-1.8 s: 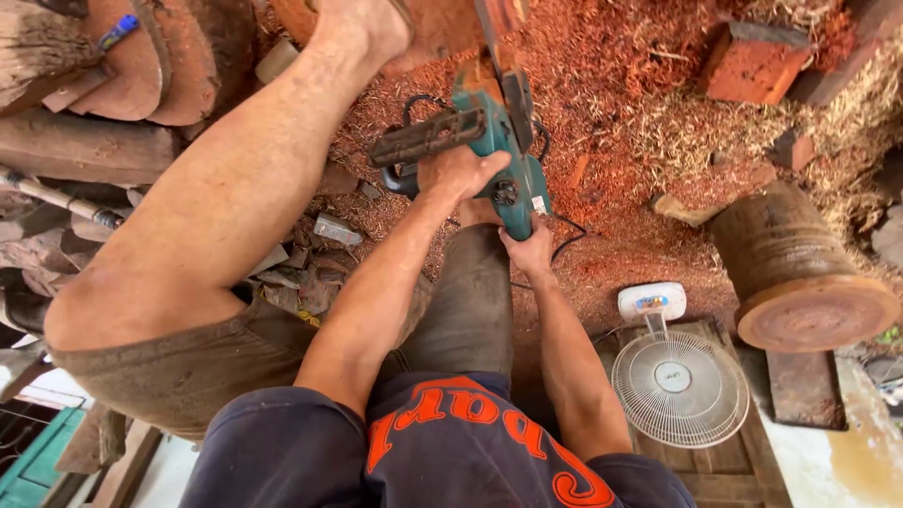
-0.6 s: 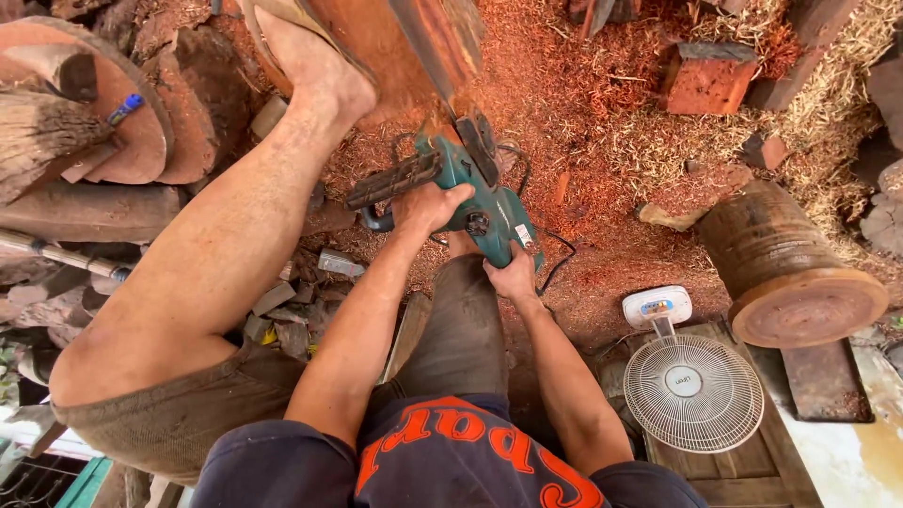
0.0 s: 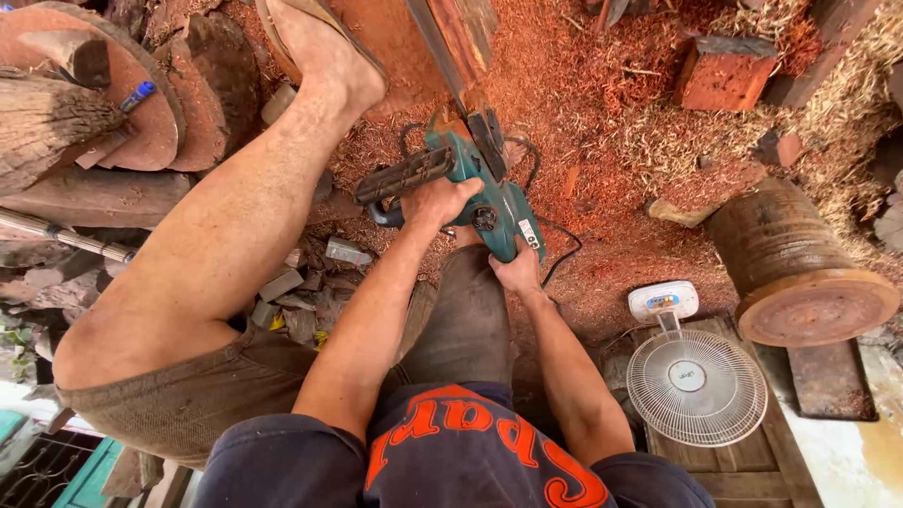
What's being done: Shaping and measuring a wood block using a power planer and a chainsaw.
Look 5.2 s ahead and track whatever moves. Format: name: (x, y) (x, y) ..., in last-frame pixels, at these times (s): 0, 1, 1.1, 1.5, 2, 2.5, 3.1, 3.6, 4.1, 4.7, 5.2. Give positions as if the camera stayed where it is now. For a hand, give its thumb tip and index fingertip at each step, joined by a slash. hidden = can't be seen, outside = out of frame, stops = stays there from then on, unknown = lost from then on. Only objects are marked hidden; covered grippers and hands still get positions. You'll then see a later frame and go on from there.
teal electric chainsaw: (477, 172) (472, 168) (473, 167) (471, 169) (471, 168) (472, 173) (479, 174) (484, 162) (486, 169) (485, 161) (472, 142)
left hand: (480, 189)/(458, 184) (478, 183)/(456, 179) (481, 184)/(460, 183) (474, 185)/(458, 192) (472, 185)/(454, 187) (475, 182)/(455, 189) (480, 178)/(457, 184) (488, 181)/(466, 193) (481, 180)/(462, 187) (496, 171)/(475, 173) (476, 159)/(457, 158)
right hand: (493, 253)/(505, 239) (493, 242)/(505, 215) (492, 244)/(502, 223) (487, 249)/(500, 232) (485, 254)/(501, 238) (488, 260)/(500, 243) (487, 263)/(502, 248) (497, 272)/(514, 259) (501, 279)/(514, 267) (507, 251)/(515, 233) (506, 233)/(512, 201)

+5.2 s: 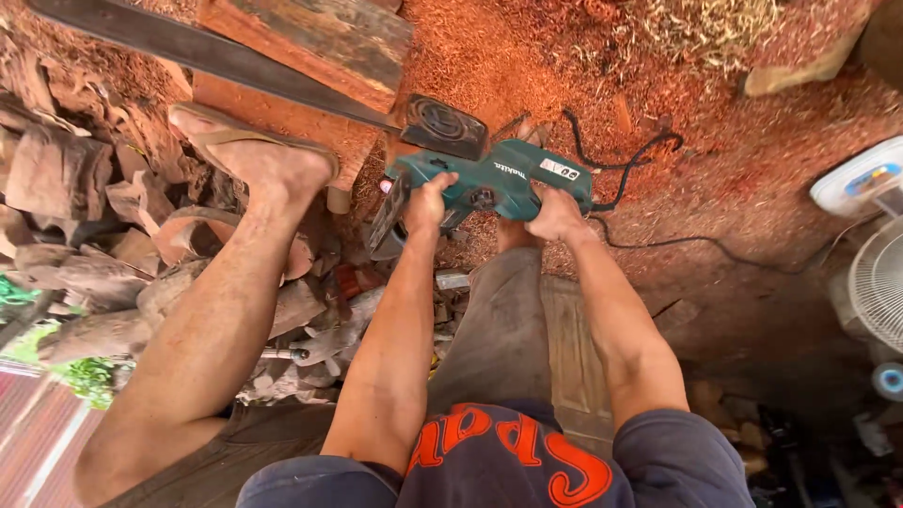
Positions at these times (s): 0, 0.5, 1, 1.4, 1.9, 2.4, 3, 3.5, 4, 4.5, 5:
left hand: (454, 176)/(447, 180) (456, 172)/(451, 176) (459, 170)/(451, 185) (453, 175)/(449, 185) (451, 173)/(450, 176) (452, 163)/(445, 172) (449, 162)/(444, 172) (448, 162)/(444, 173) (449, 165)/(442, 175) (447, 157)/(440, 168) (442, 154)/(440, 169)
right hand: (533, 224)/(531, 186) (535, 221)/(530, 185) (533, 225)/(529, 191) (535, 244)/(538, 206) (532, 233)/(532, 199) (531, 209)/(524, 174) (532, 222)/(528, 183) (530, 229)/(532, 193) (533, 226)/(532, 186) (531, 206)/(524, 165) (526, 217)/(524, 187)

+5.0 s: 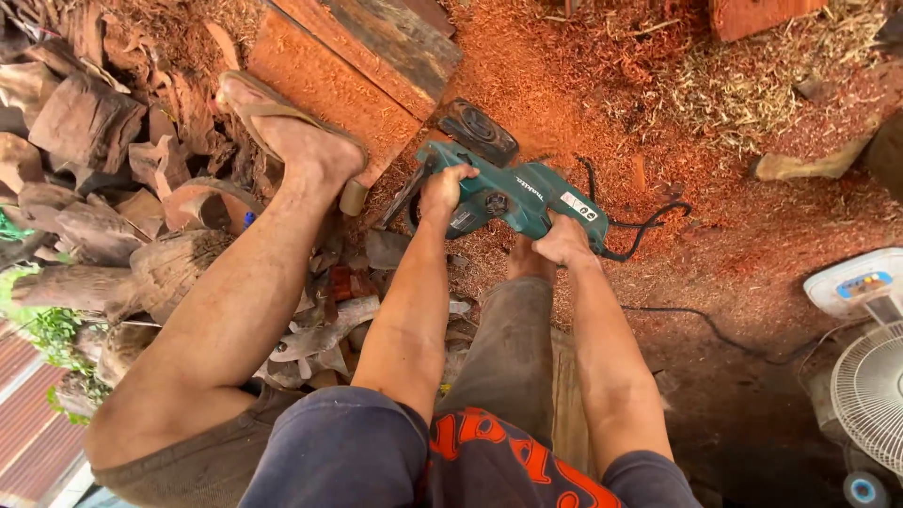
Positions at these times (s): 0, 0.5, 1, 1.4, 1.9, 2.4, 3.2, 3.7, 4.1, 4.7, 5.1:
teal electric chainsaw: (474, 167) (488, 151) (450, 74) (439, 86) (718, 132) (730, 127) stops
reddish wood slab: (384, 49) (384, 49) (384, 49) (384, 49) (384, 49) (384, 49) (439, 86) (430, 214) (429, 206) (451, 143) (467, 152)
left hand: (472, 168)/(465, 183) (482, 154)/(472, 174) (442, 88)/(446, 99) (429, 93)/(434, 102) (710, 180)/(695, 170) (539, 212)/(529, 192) (380, 95)/(370, 65) (437, 163)/(419, 99) (426, 145)/(418, 122) (420, 114)/(432, 91) (420, 112)/(441, 84)
right hand: (539, 245)/(541, 218) (548, 228)/(560, 198) (518, 139)/(532, 100) (511, 153)/(526, 123) (661, 222)/(662, 220) (614, 161)/(622, 154) (555, 44)/(576, 5) (554, 121)/(563, 95) (547, 138)/(504, 117) (545, 108)/(546, 76) (575, 94)/(540, 64)

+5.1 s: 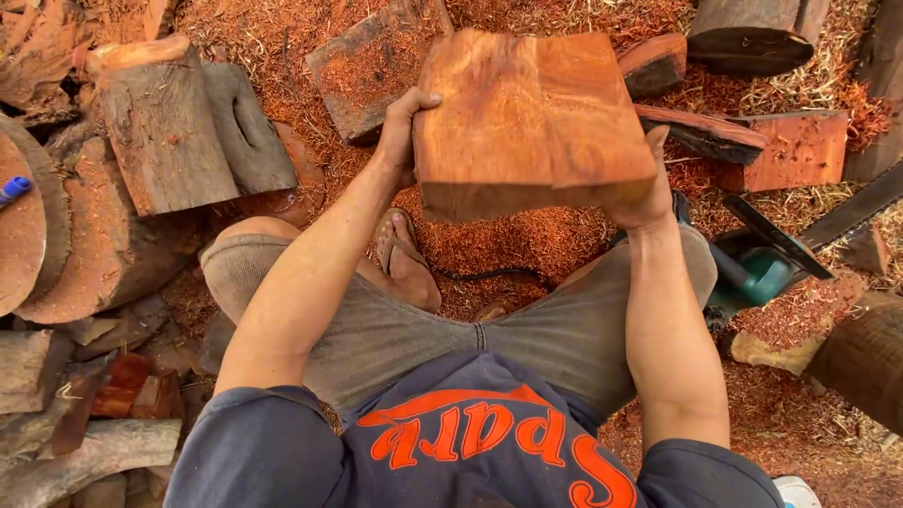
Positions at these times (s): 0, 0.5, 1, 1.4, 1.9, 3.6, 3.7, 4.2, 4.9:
reddish wood slab: (533, 124) (535, 134) (547, 109) (552, 104) (542, 100) (534, 147) (537, 150) (569, 152) (519, 138)
orange and black tape measure: (310, 269) (310, 269) (310, 269) (310, 269) (310, 269) (310, 269) (310, 269) (311, 271) (404, 251)
left hand: (434, 98)/(458, 100) (438, 105)/(442, 106) (441, 101)/(455, 101) (446, 84)/(443, 72) (453, 81)/(437, 56) (166, 113)/(158, 97) (136, 149)/(141, 154) (305, 273)/(282, 262) (412, 272)/(420, 220)
right hand: (666, 132)/(595, 114) (664, 122)/(602, 105) (677, 115)/(614, 92) (674, 125)/(618, 97) (654, 127)/(605, 106) (577, 165)/(579, 176) (574, 181)/(581, 176) (606, 179)/(611, 167) (418, 256)/(417, 235)

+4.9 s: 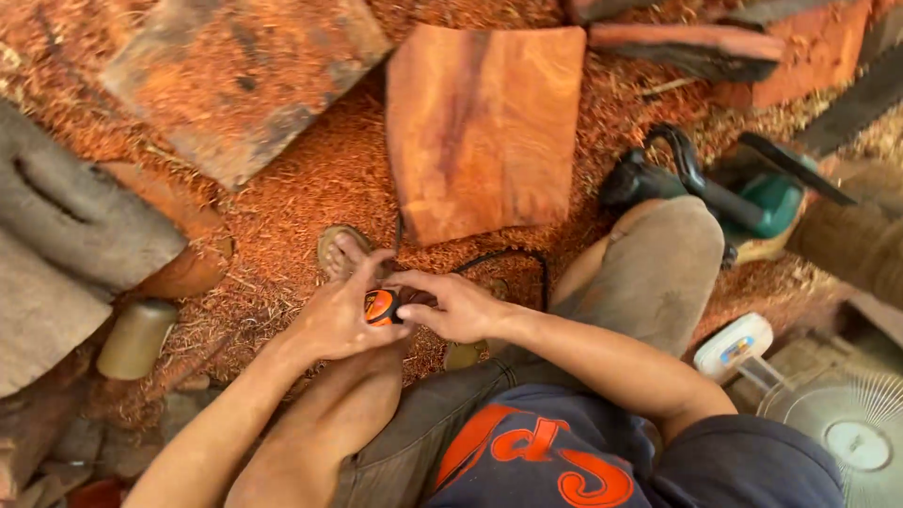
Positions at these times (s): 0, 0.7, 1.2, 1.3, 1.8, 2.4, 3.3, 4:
reddish wood slab: (484, 130) (484, 130) (484, 130) (484, 130) (484, 130) (484, 130) (484, 130) (507, 150)
orange and black tape measure: (382, 306) (403, 317) (418, 279) (418, 277) (303, 224) (310, 213) (325, 250) (399, 212)
left hand: (402, 330)/(385, 256) (398, 242)/(417, 265) (455, 298)/(419, 256) (452, 292)/(415, 266) (346, 195)/(338, 200) (340, 164)/(325, 174) (357, 206)/(347, 220) (397, 175)/(391, 200)
right hand: (405, 312)/(390, 279) (428, 323)/(412, 264) (440, 286)/(431, 261) (445, 281)/(440, 265) (572, 148)/(574, 147) (568, 141)/(571, 139) (576, 119)/(583, 110) (559, 214)/(546, 195)

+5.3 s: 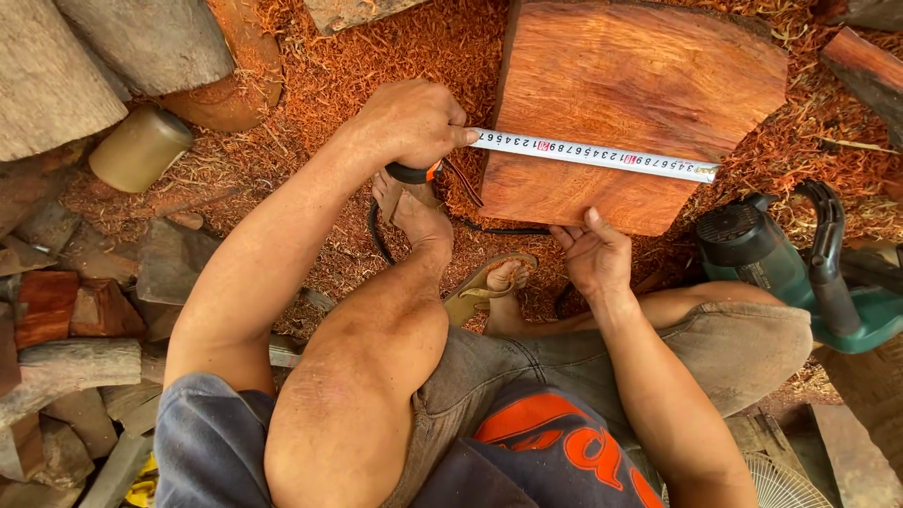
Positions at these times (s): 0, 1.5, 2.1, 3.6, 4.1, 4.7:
reddish wood slab: (628, 113) (627, 113) (646, 111) (869, 128) (874, 150) (584, 48)
orange and black tape measure: (413, 168) (409, 161) (351, 164) (338, 122) stops
left hand: (476, 137)/(457, 143) (473, 128)/(452, 131) (400, 141)/(376, 116) (576, 196)/(652, 151) (589, 235)/(621, 136) (499, 136)/(479, 79)
right hand: (594, 210)/(586, 198) (595, 208)/(587, 203) (682, 213)/(656, 179) (749, 228)/(819, 212) (743, 226)/(811, 208) (674, 153)/(699, 117)

